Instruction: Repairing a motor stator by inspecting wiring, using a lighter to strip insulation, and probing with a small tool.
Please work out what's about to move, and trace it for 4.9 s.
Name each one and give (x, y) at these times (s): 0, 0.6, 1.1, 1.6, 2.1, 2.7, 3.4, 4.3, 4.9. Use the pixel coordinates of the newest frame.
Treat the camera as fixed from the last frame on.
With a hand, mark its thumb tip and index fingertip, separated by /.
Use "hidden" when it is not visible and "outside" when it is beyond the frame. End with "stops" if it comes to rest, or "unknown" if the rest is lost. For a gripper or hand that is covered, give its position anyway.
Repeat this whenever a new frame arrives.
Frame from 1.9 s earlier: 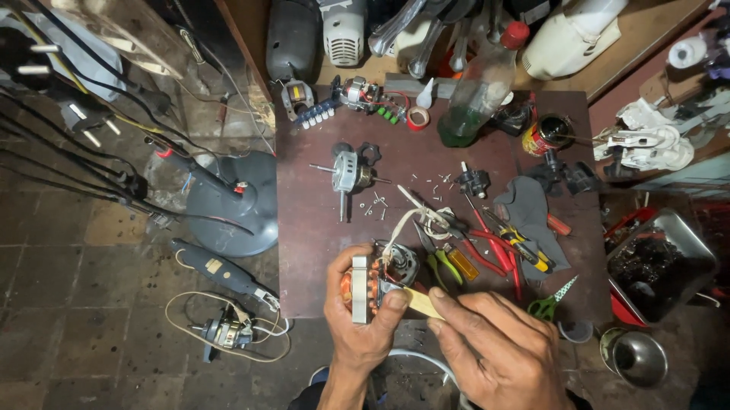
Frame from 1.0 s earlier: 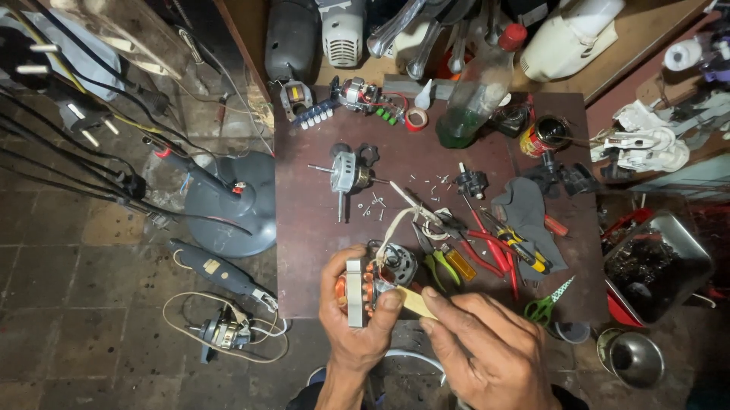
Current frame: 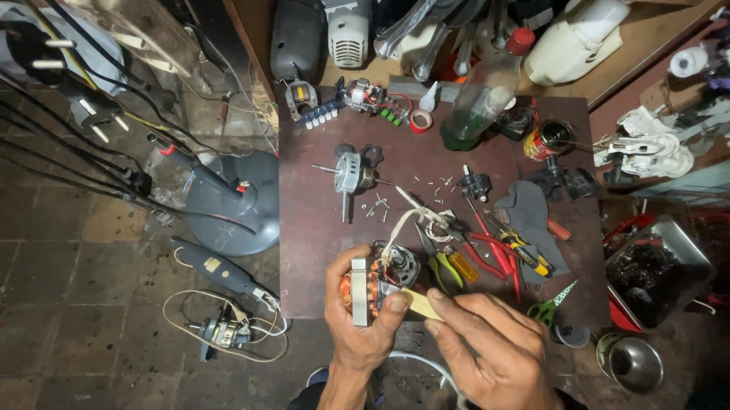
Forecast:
copper-wound motor stator with white lead: (364, 292) (378, 287) (385, 285) (393, 289) (389, 291) (389, 290) (384, 288) (389, 293) (390, 295)
small knife with pale yellow handle: (422, 304) (433, 301) (440, 300) (432, 320) (420, 323) (418, 322) (415, 319) (415, 325) (418, 326)
left hand: (401, 297)/(369, 252) (415, 298)/(381, 251) (405, 311)/(397, 250) (399, 328)/(377, 267) (398, 323)/(363, 273) (394, 323)/(363, 276) (397, 320)/(359, 274) (398, 325)/(364, 278) (400, 329)/(364, 281)
right hand: (435, 320)/(434, 293) (448, 318)/(445, 293) (459, 317)/(456, 287) (452, 336)/(435, 302) (436, 335)/(425, 308) (433, 331)/(423, 311) (431, 331)/(418, 310) (474, 336)/(420, 316) (460, 328)/(422, 319)

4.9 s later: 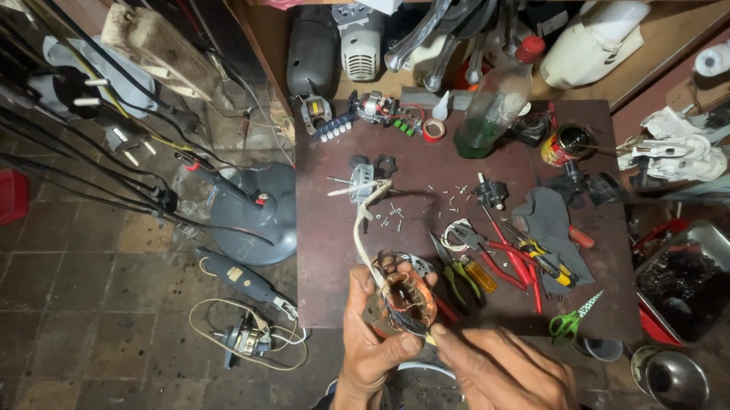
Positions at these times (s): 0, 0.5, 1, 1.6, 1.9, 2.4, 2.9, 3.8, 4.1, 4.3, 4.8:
copper-wound motor stator with white lead: (401, 306) (407, 307) (412, 310) (403, 310) (403, 308) (404, 308) (417, 307) (422, 316) (422, 313) stops
small knife with pale yellow handle: (429, 338) (433, 342) (445, 344) (436, 352) (437, 350) (435, 346) (467, 353) (483, 352) (498, 352) (496, 365) (474, 365)
left hand: (411, 341)/(376, 292) (416, 346)/(380, 294) (412, 350)/(386, 294) (401, 350)/(389, 287) (400, 349)/(384, 289) (404, 347)/(381, 288) (382, 382)/(385, 293) (435, 363)/(394, 301) (415, 352)/(395, 297) (420, 343)/(396, 296) (436, 340)/(400, 299)
right hand: (472, 341)/(433, 331) (497, 355)/(434, 329) (468, 346)/(452, 329) (457, 352)/(442, 340) (455, 350)/(444, 334) (452, 354)/(439, 336) (431, 343)/(459, 347) (446, 351)/(481, 364) (444, 349)/(465, 345) (447, 336)/(444, 328) (452, 340)/(452, 342)

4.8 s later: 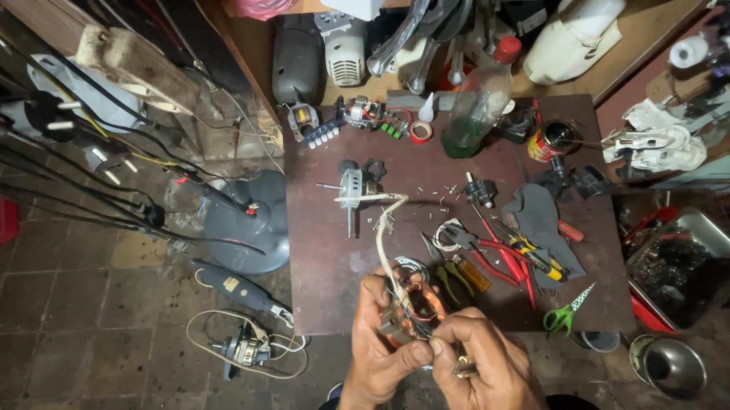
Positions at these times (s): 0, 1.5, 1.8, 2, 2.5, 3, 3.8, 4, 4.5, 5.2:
copper-wound motor stator with white lead: (413, 313) (414, 311) (415, 309) (413, 309) (410, 307) (407, 295) (425, 289) stops
small knife with pale yellow handle: (464, 367) (469, 384) (467, 379) (467, 376) (468, 372) (478, 346) (495, 318) (494, 320) (491, 318) (500, 315)
left hand: (423, 344)/(388, 304) (427, 342)/(393, 302) (428, 338)/(394, 300) (427, 336)/(394, 301) (421, 337)/(389, 300) (407, 326)/(381, 289) (415, 314)/(399, 275) stops
right hand: (442, 342)/(442, 344) (442, 332)/(440, 324) (445, 331)/(440, 324) (444, 333)/(438, 321) (438, 329)/(434, 320) (436, 316)/(438, 290) (446, 309)/(450, 273) (446, 312)/(452, 277) (441, 313)/(445, 279) (449, 310)/(452, 281)

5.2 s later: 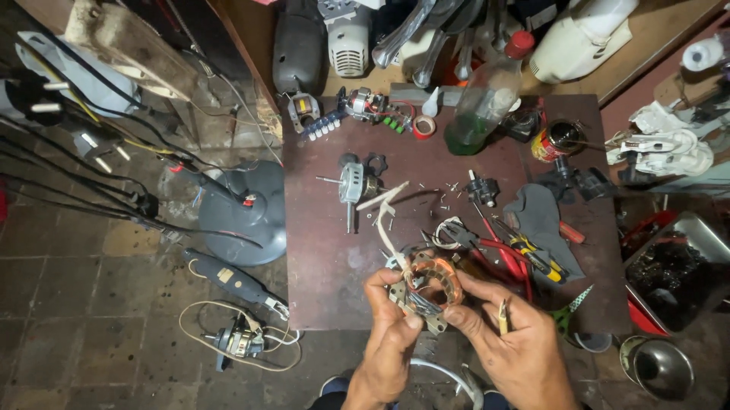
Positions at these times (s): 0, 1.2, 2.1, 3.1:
small knife with pale yellow handle: (503, 318) (522, 319) (503, 370) (484, 345)
left hand: (415, 315)/(404, 277) (424, 315)/(413, 282) (437, 315)/(420, 289) (444, 307)/(425, 283)
right hand: (451, 312)/(454, 281) (462, 314)/(463, 280) (466, 315)/(460, 300) (466, 302)/(466, 304)

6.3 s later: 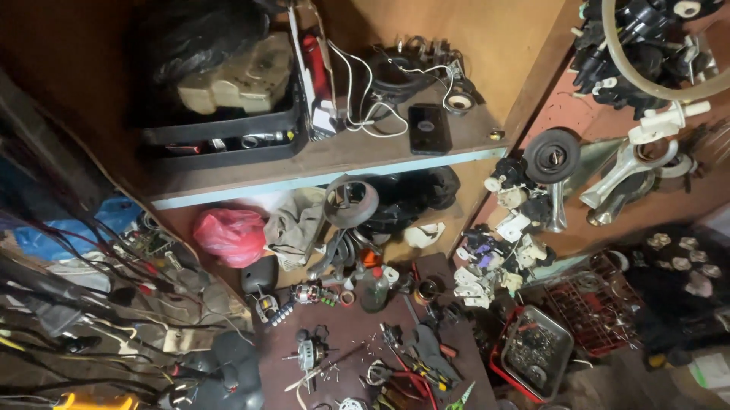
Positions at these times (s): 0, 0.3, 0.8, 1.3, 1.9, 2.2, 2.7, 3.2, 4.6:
small knife with pale yellow handle: hidden hidden hidden outside (388, 407) (379, 409) outside stops

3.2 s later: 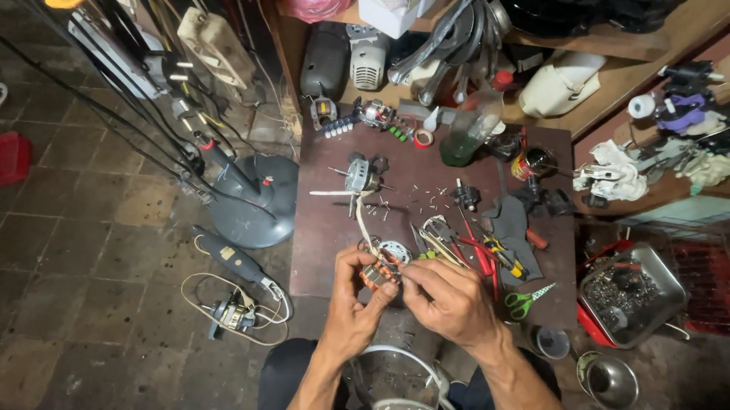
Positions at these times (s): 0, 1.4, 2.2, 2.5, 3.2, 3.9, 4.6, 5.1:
left hand: (391, 284)/(375, 261) (396, 284)/(378, 265) (388, 293)/(365, 267) (386, 303)/(357, 272) (411, 313)/(368, 280) (417, 316)/(377, 279) (410, 308)/(370, 274) (414, 312)/(375, 278)
right hand: (406, 275)/(402, 271) (407, 275)/(405, 275) (404, 277)/(402, 263) (406, 289)/(422, 279) (416, 294)/(439, 293) (420, 289)/(440, 289) (415, 286)/(442, 281) (419, 289)/(438, 297)

